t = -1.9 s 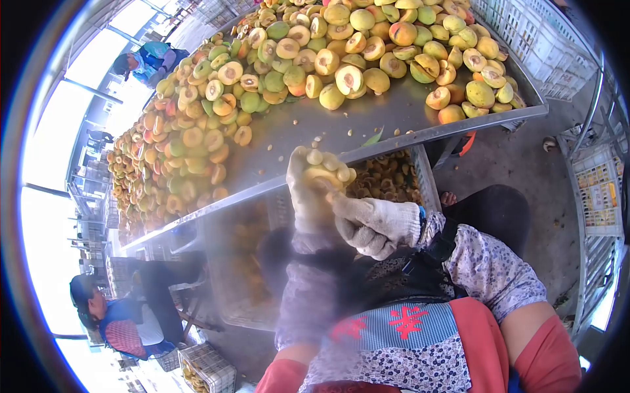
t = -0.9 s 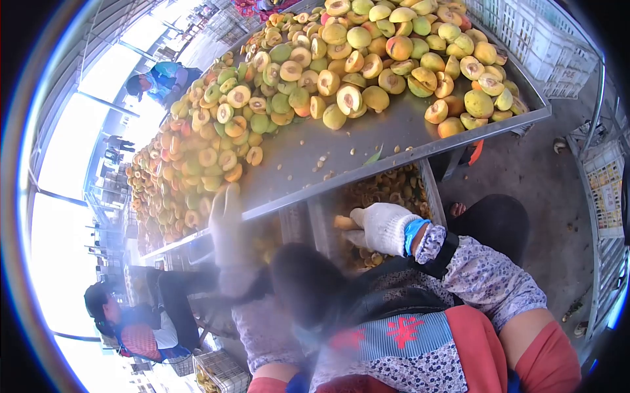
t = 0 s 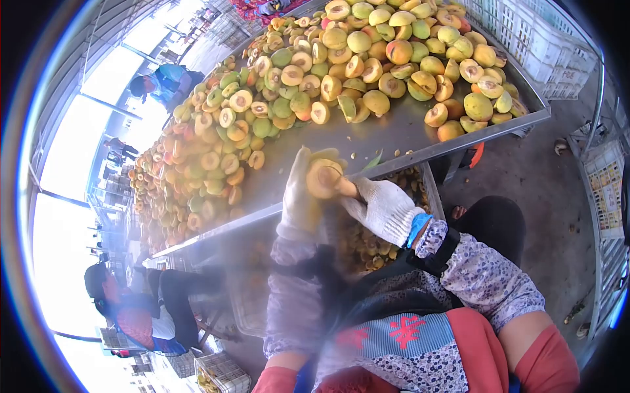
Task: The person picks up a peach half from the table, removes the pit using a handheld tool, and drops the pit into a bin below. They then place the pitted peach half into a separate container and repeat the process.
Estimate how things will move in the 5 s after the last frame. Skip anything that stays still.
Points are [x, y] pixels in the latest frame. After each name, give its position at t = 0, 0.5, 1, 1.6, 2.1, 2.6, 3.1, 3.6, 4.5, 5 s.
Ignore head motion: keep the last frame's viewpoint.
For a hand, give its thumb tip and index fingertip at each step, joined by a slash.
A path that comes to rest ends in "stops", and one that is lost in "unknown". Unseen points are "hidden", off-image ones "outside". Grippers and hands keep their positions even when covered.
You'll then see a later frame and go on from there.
wooden-handled pitting tool: [345, 187] [342, 205] [339, 203] [320, 219] [339, 228] [324, 243] [358, 199] [360, 183] [333, 192] [326, 205]
yellow peach half: [324, 178] [326, 192] [314, 193] [306, 202] [301, 226] [290, 232] hidden hidden hidden hidden
yellow-orange peach half: [320, 113] [320, 113] [320, 113] [320, 113] [320, 113] [320, 113] [320, 113] [320, 128] [310, 185] [305, 194]
left hand: [301, 152]/[332, 154] [315, 170]/[333, 172] [290, 165]/[315, 168] [282, 175]/[311, 181] [273, 188]/[301, 200] [258, 203]/[285, 207] [254, 162]/[252, 158] [333, 121]/[324, 120] [283, 162]/[312, 163] [287, 180]/[307, 181]
right hand: [344, 199]/[357, 198] [336, 217]/[339, 213] [337, 216]/[341, 221] [325, 220]/[336, 253] [330, 247]/[343, 246] [326, 270]/[340, 265] [357, 211]/[375, 209] [359, 197]/[375, 191] [335, 206]/[342, 202] [319, 217]/[324, 233]

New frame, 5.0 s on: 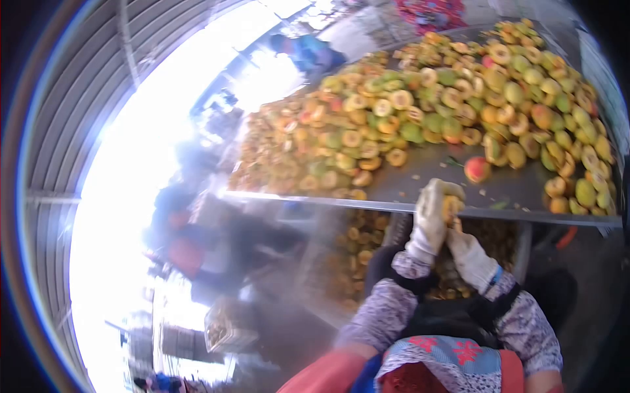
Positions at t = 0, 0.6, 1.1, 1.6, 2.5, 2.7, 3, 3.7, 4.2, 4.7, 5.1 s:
wooden-handled pitting tool: [456, 224] [456, 229] hidden hidden [452, 243] [448, 245] [444, 247] [463, 246] [510, 199] [484, 208] [473, 220]
yellow-orange peach half: [451, 207] [455, 211] hidden hidden [453, 231] [445, 228] [446, 229] hidden hidden hidden hidden
red-blushed peach half: [477, 169] [477, 169] [477, 169] [477, 169] [477, 169] [477, 169] [477, 169] [477, 169] [483, 169] [472, 189] [460, 205]
left hand: [443, 189]/[455, 197] [450, 177]/[462, 195] [454, 184]/[462, 196] [452, 185]/[465, 197] [460, 199]/[471, 219] [433, 192]/[453, 197] [434, 197]/[455, 210] [352, 215]/[356, 212] [495, 175]/[484, 150] [477, 173]/[481, 171] [475, 194]/[472, 182]
right hand: [448, 231]/[441, 246] [451, 239]/[444, 245] [456, 258]/[452, 239] [443, 243]/[445, 248] [449, 247]/[452, 271] [439, 257]/[440, 261] [440, 254]/[446, 283] [460, 256]/[469, 255] [498, 205]/[494, 207] [479, 219]/[483, 215] [468, 226]/[473, 224]

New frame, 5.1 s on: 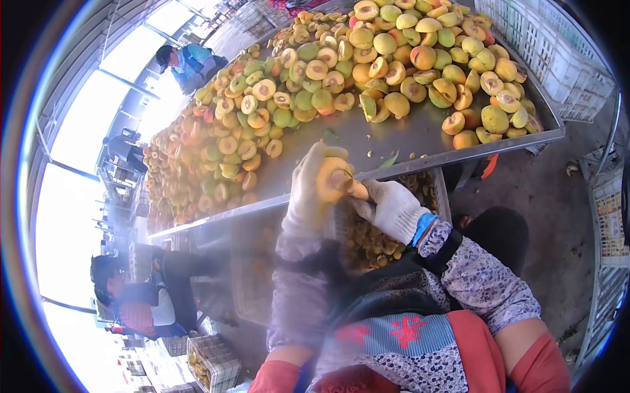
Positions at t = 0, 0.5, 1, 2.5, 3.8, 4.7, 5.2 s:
wooden-handled pitting tool: [356, 189] [342, 197] [336, 210] hidden [358, 215] [346, 214] [354, 221]
red-blushed peach half: [334, 179] [331, 182] [322, 193] hidden [348, 196] [342, 198] [348, 204]
left hand: [341, 164]/[341, 151] [315, 171]/[320, 163] [291, 168]/[316, 174] [320, 174]/[333, 186] [328, 173]/[346, 181] [314, 172]/[339, 184] [327, 174]/[352, 190]
right hand: [351, 198]/[361, 193] [331, 209]/[340, 227] [328, 222]/[336, 222] [334, 229]/[348, 241] [348, 227]/[358, 235] [341, 226]/[356, 242] [340, 231]/[359, 245]

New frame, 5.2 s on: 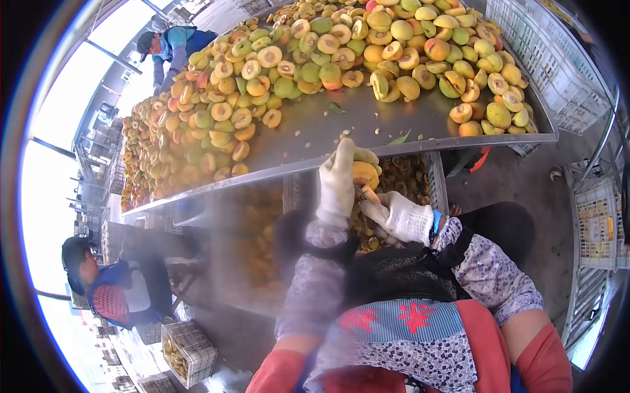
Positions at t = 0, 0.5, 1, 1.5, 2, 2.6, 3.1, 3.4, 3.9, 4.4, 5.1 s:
wooden-handled pitting tool: [369, 194] [364, 195] [356, 195] [351, 203] [345, 199] [357, 217] [376, 175] [392, 130] [387, 122] [377, 135] [367, 156]
red-blushed peach half: [364, 176] [364, 177] [355, 177] [350, 181] [344, 177] [324, 178] hidden hidden hidden hidden hidden
yellow-green peach half: [330, 73] [330, 73] [330, 73] [330, 73] [330, 73] [330, 73] [330, 73] [331, 71] [332, 100] [357, 123] [350, 139]
left hand: [349, 141]/[370, 162] [342, 139]/[365, 157] [328, 140]/[356, 157] [333, 150]/[357, 153] [309, 136]/[342, 149] [289, 139]/[314, 146] [234, 162]/[224, 156] [339, 68]/[327, 51] [339, 73]/[344, 82] [347, 87]/[374, 97] [336, 101]/[363, 113]
right hand: [356, 204]/[372, 220] [358, 200]/[359, 232] [354, 202]/[364, 238] [346, 213]/[371, 243] [340, 208]/[350, 238] [352, 237]/[355, 226] [367, 190]/[376, 202] [382, 140]/[388, 154] [383, 135]/[387, 131] [372, 144]/[379, 145] [359, 161]/[358, 179]

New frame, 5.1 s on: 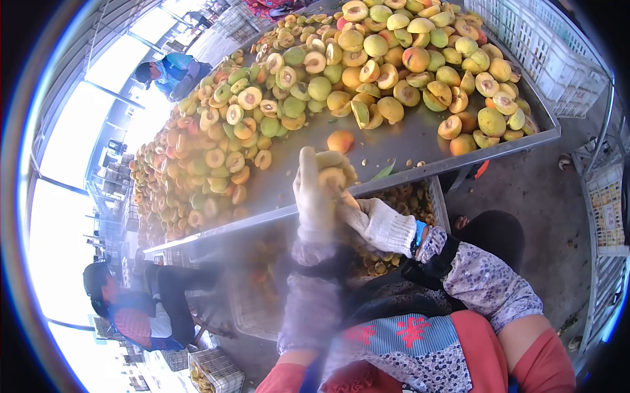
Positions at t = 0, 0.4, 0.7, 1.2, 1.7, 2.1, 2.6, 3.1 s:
wooden-handled pitting tool: [348, 199] [338, 206] [345, 219] [355, 221] [372, 172] [359, 192] [357, 197] [343, 205]
yellow-green peach half: [332, 180] [328, 191] [327, 195] hidden hidden hidden hidden hidden
orange peach half: [341, 141] [341, 141] [341, 141] [341, 141] [336, 143] [342, 175] [344, 179] [341, 190]
left hand: [303, 153]/[335, 157] [301, 156]/[329, 174] [296, 161]/[312, 167] [259, 190]/[257, 191] [327, 126]/[338, 124] [318, 152]/[338, 150] [324, 147]/[344, 156] [329, 160]/[347, 178]
right hand: [338, 208]/[343, 222] [343, 210]/[364, 242] [337, 231]/[348, 245] [359, 232]/[370, 227] [372, 187]/[378, 181] [359, 203]/[366, 200] [352, 206]/[358, 206] [346, 219]/[353, 251]

